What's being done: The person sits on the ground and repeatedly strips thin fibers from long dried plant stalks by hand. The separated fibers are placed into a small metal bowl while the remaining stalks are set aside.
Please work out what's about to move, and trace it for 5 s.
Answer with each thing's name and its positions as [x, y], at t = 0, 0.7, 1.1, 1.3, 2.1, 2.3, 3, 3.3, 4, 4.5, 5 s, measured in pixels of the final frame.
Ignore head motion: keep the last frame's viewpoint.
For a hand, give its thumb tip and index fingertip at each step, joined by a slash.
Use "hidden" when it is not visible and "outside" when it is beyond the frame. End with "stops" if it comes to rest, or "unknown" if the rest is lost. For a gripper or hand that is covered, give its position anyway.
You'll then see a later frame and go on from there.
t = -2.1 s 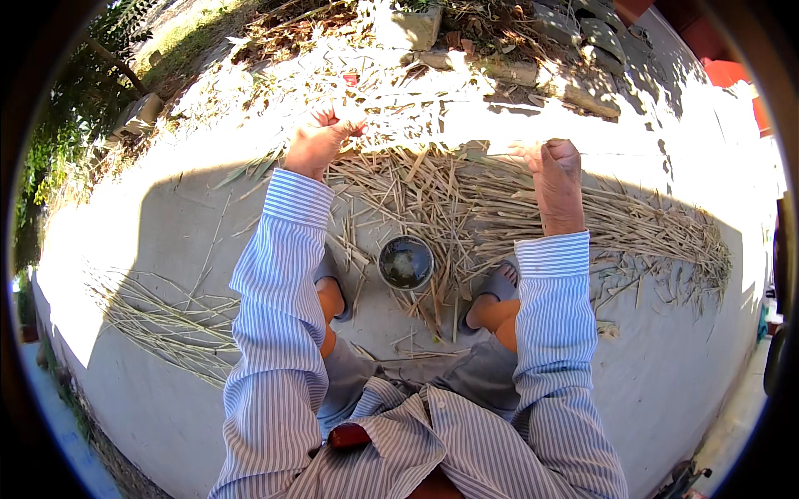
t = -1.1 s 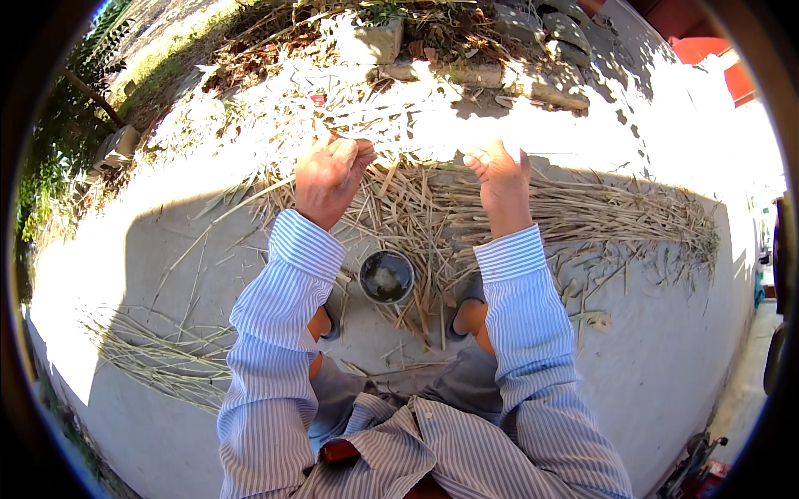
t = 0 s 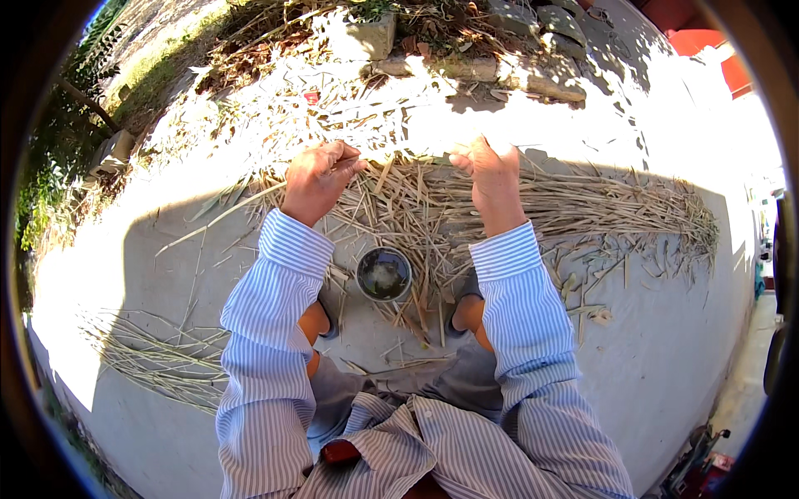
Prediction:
long dried plant stalk: [368, 156] [377, 152] [368, 151] [370, 153] [378, 148] [370, 148] [365, 157] [375, 152] [369, 160] [387, 163] [378, 170]
left hand: [362, 168]/[354, 159] [300, 168]/[295, 167] [368, 153]/[358, 147] [377, 159]/[372, 152] [291, 141]/[284, 138] [356, 155]/[348, 143] [312, 128]/[288, 105] [332, 152]/[326, 149] [369, 168]/[357, 158] [398, 167]/[389, 164] [363, 147]/[363, 146]
right hand: [475, 127]/[468, 125] [503, 126]/[496, 123] [453, 131]/[448, 128] [447, 137]/[441, 135] [512, 128]/[507, 122] [472, 132]/[468, 128] [479, 130]/[476, 125] [504, 128]/[500, 125] [463, 129]/[453, 125] [441, 140]/[435, 138] [439, 142]/[433, 141]

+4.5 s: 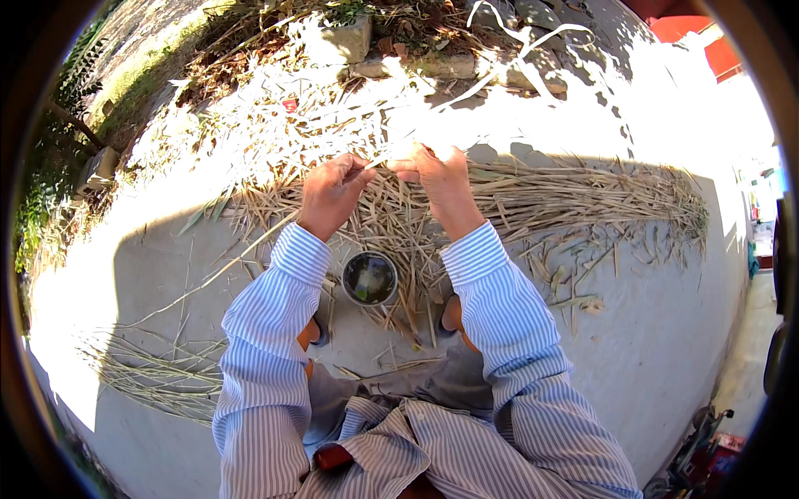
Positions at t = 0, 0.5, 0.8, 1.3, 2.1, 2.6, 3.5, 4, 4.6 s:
long dried plant stalk: [362, 170] [353, 177] [338, 195] [330, 182] [324, 186] [317, 199] [304, 214] [303, 219] [247, 244]
left hand: [373, 173]/[365, 170] [337, 155]/[337, 154] [271, 158]/[250, 149] [356, 179]/[350, 179] [352, 165]/[356, 166] [328, 158]/[339, 160] [290, 159]/[278, 150] [352, 187]/[343, 184] [324, 208]/[310, 204]
right hand: [414, 143]/[409, 141] [412, 145]/[407, 144] [427, 141]/[421, 137] [440, 130]/[426, 127] [429, 136]/[404, 147] [416, 141]/[393, 144] [421, 139]/[414, 138] [404, 154]/[404, 152] [415, 175]/[423, 164]

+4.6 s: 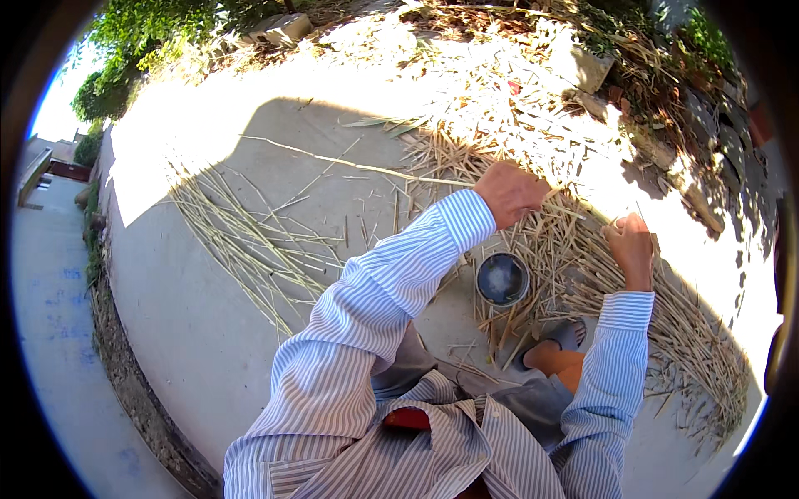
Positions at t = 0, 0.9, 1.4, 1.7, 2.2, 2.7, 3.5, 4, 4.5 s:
long dried plant stalk: [443, 182] [417, 171] [322, 183] [313, 225] [286, 254] hidden hidden hidden hidden
left hand: [542, 204]/[533, 192] [485, 187]/[483, 174] [343, 190]/[338, 185] [317, 229]/[310, 227] [306, 251]/[293, 244] [472, 232]/[470, 212] [527, 263]/[534, 246] [521, 278]/[522, 257] [539, 285]/[528, 261]
right hand: [611, 228]/[619, 223] [600, 187]/[589, 190] [586, 192]/[583, 193] [569, 207]/[570, 206] [582, 118]/[599, 92] outside [619, 314]/[618, 310] [634, 305]/[639, 300] [630, 325]/[635, 319]

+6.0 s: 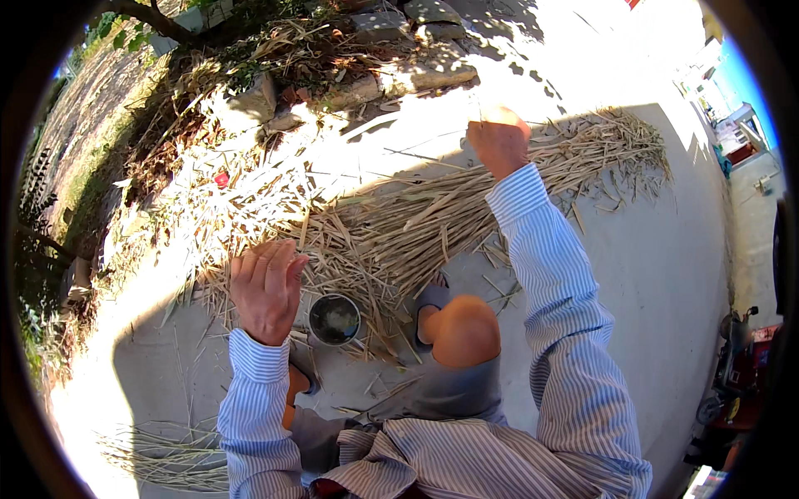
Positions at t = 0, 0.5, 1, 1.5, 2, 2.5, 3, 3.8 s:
long dried plant stalk: [431, 143] [272, 237] [247, 230] [270, 223] [257, 227] stops
left hand: [304, 266]/[291, 249] [242, 242]/[232, 241] [181, 254]/[178, 255] [236, 249]/[226, 249] [246, 244]/[240, 239] [257, 242]/[247, 230] [251, 242]/[242, 237] [157, 233]/[156, 234]
right hand: [471, 117]/[475, 118] [341, 193]/[350, 192] [367, 163]/[359, 167] [359, 158]/[352, 161] [357, 162]/[352, 160] [316, 188]/[312, 180] [340, 172]/[334, 168] [354, 164]/[351, 163]

